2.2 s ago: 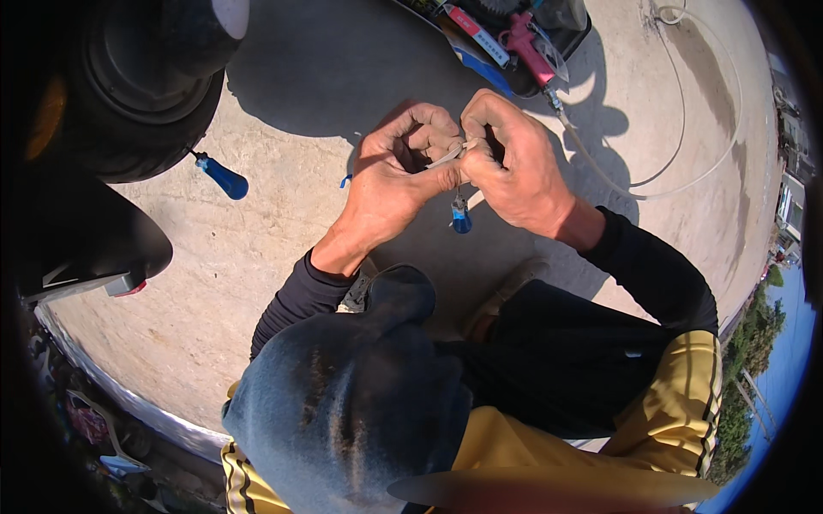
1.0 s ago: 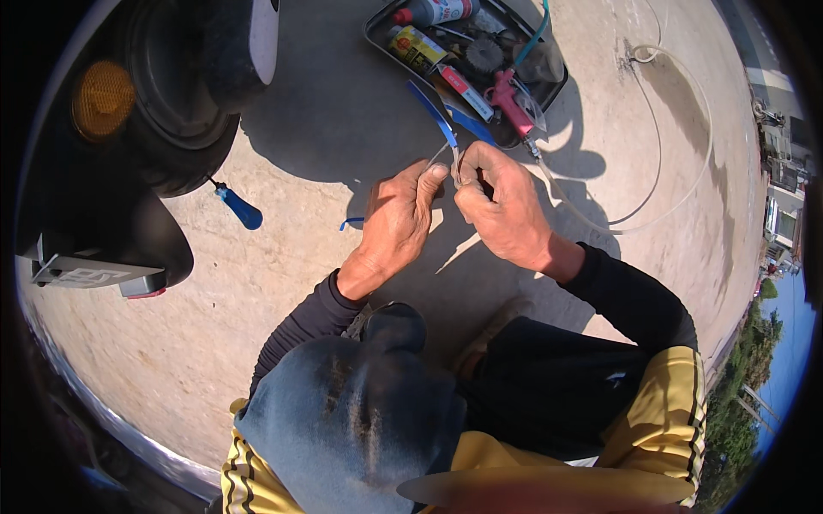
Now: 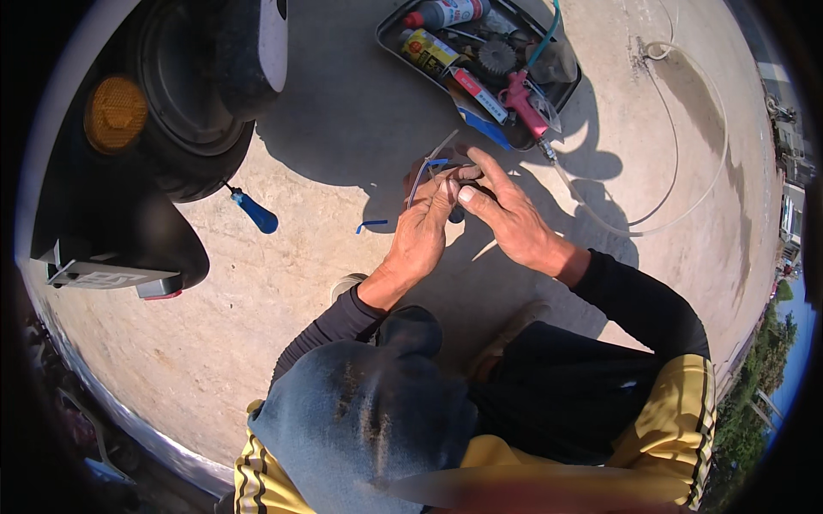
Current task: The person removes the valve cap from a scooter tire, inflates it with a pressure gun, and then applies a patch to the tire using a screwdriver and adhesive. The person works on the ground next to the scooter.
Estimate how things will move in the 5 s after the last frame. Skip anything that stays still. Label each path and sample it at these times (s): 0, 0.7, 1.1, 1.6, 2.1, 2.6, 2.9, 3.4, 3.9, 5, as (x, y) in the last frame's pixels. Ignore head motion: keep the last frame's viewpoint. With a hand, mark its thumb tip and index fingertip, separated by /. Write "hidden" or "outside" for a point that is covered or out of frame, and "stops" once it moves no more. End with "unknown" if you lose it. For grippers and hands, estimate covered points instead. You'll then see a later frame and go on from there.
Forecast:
blue-handled plug insertion tool: (455, 180) (458, 173) (460, 183) (474, 162) (472, 173) (476, 179) (472, 185) (461, 192) (465, 183) (468, 209)
tan tire plug strip: (428, 161) (414, 146) (414, 150) (442, 118) (440, 157) (443, 188) (437, 188) (431, 169) (437, 197) (452, 185)
blue backing film: (428, 164) (394, 165) (394, 177) (424, 185) (402, 202) stops
white backing film: hidden hidden hidden hidden hidden hidden hidden hidden (433, 183) (450, 204)
left hand: (451, 180)/(471, 172) (402, 170)/(388, 139) (416, 177)/(412, 167) (427, 204)/(425, 198) (389, 172)/(383, 157) (425, 188)/(429, 180) (427, 189)/(430, 184) (420, 177)/(419, 174) (429, 187)/(431, 169) (447, 205)/(440, 203)
right hand: (465, 191)/(466, 151) (474, 183)/(469, 176) (469, 187)/(469, 195) (481, 165)/(475, 184) (484, 177)/(477, 175) (478, 183)/(475, 175) (470, 191)/(468, 185) (470, 201)/(463, 201) (485, 187)/(471, 175) (462, 183)/(471, 226)

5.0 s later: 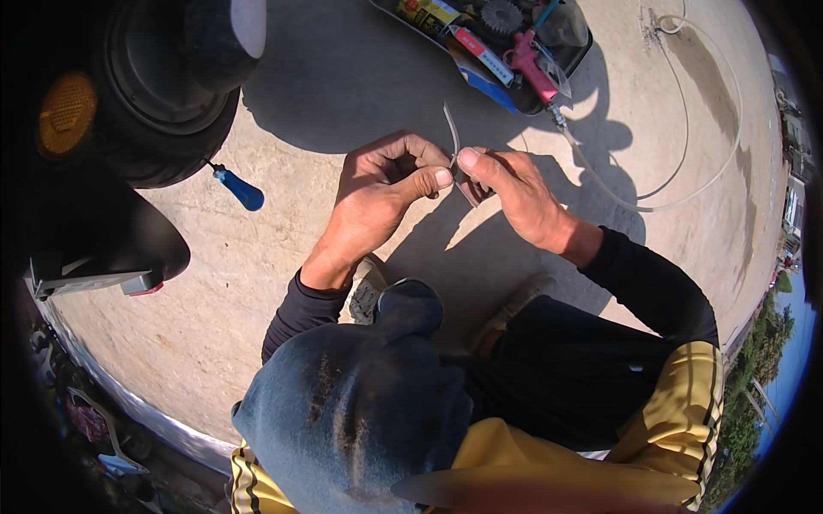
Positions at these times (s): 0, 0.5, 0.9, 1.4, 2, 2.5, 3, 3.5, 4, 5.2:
blue-handled plug insertion tool: (473, 177) (501, 177) (481, 173) (459, 169) (459, 176) (462, 173) (478, 169) (483, 173) (483, 172) (562, 141)
tan tire plug strip: (455, 152) (483, 151) (460, 133) (437, 158) (437, 165) (436, 163) (456, 157) (463, 160) (464, 159) (559, 88)
white backing film: (453, 172) (468, 172) (385, 170) (403, 165) (424, 158) (390, 139) (359, 211) stops
left hand: (449, 173)/(442, 171) (460, 190)/(452, 184) (416, 178)/(417, 165) (434, 156)/(431, 157) (436, 156)/(430, 161) (422, 143)/(413, 133) (171, 465)/(68, 403) unknown
right hand: (467, 149)/(476, 197) (521, 103)/(507, 146) (474, 131)/(487, 173) (452, 168)/(469, 185) (452, 177)/(475, 193) (458, 177)/(466, 185) (486, 184)/(474, 174) (489, 181)/(478, 182) (489, 180)/(481, 183) (559, 125)/(528, 127)

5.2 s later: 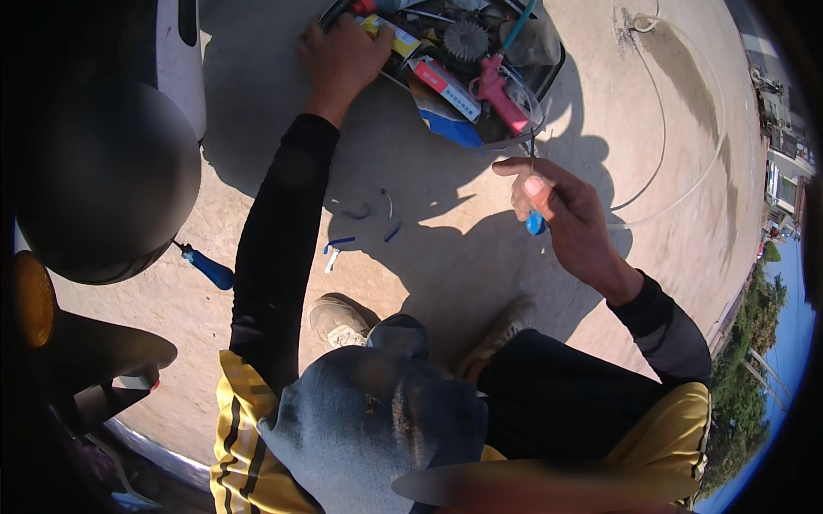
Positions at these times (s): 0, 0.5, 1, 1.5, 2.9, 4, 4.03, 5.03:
blue-handled plug insertion tool: (534, 193) (510, 171) (480, 153) hidden hidden hidden hidden (438, 169)
tan tire plug strip: (531, 132) (515, 96) (514, 73) (417, 165) (440, 165) (420, 154) (421, 152) (447, 89)
yellow adhesive can: (392, 39) (406, 50) (380, 60) (384, 212) (411, 208) (391, 200) (391, 198) (361, 134)
pale adhesive can cap: hidden (378, 41) (374, 55) (372, 208) (392, 203) (371, 201) (371, 200) (360, 128)
left hand: (386, 35)/(348, 23) (400, 61)/(368, 26) (402, 80)/(367, 34) (399, 239)/(357, 184) (384, 223)/(360, 196) (387, 223)/(352, 171) (393, 227)/(359, 172) (368, 154)/(355, 106)
right hand: (530, 177)/(498, 177) (511, 153)/(482, 151) (474, 134)/(450, 122) (383, 241)/(381, 174) (389, 246)/(393, 182) (373, 230)/(381, 161) (373, 230)/(382, 160) (428, 166)/(408, 138)

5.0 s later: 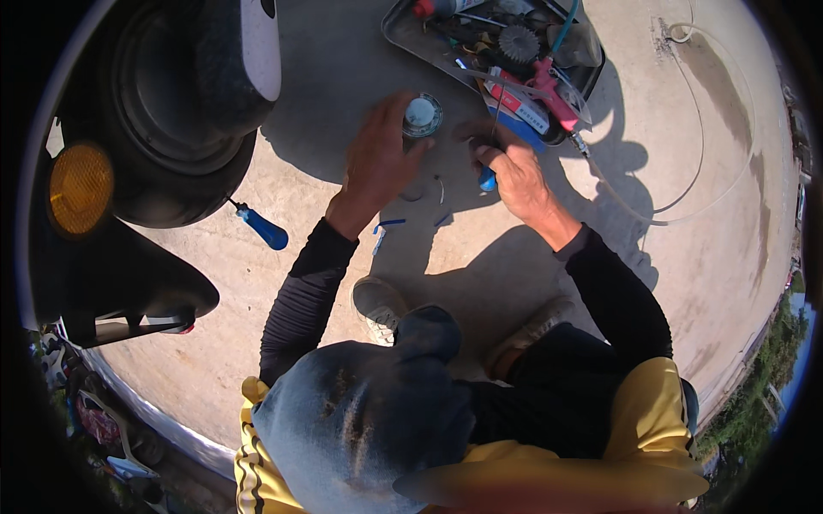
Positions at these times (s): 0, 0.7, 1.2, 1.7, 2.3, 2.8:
blue-handled plug insertion tool: (491, 157) (509, 125) (500, 123) (475, 121) (447, 119) (489, 123)
tan tire plug strip: (502, 82) (446, 88) (428, 115) hidden hidden hidden
pale adhesive can cap: (419, 113) (403, 98) (394, 99) stops
left hand: (425, 138)/(415, 93) (417, 116)/(401, 85) (403, 119)/(394, 81) stops
right hand: (482, 153)/(464, 126) (514, 150)/(506, 123) (512, 143)/(502, 111) (461, 117)/(443, 102) (445, 117)/(449, 100) (482, 126)/(490, 106)

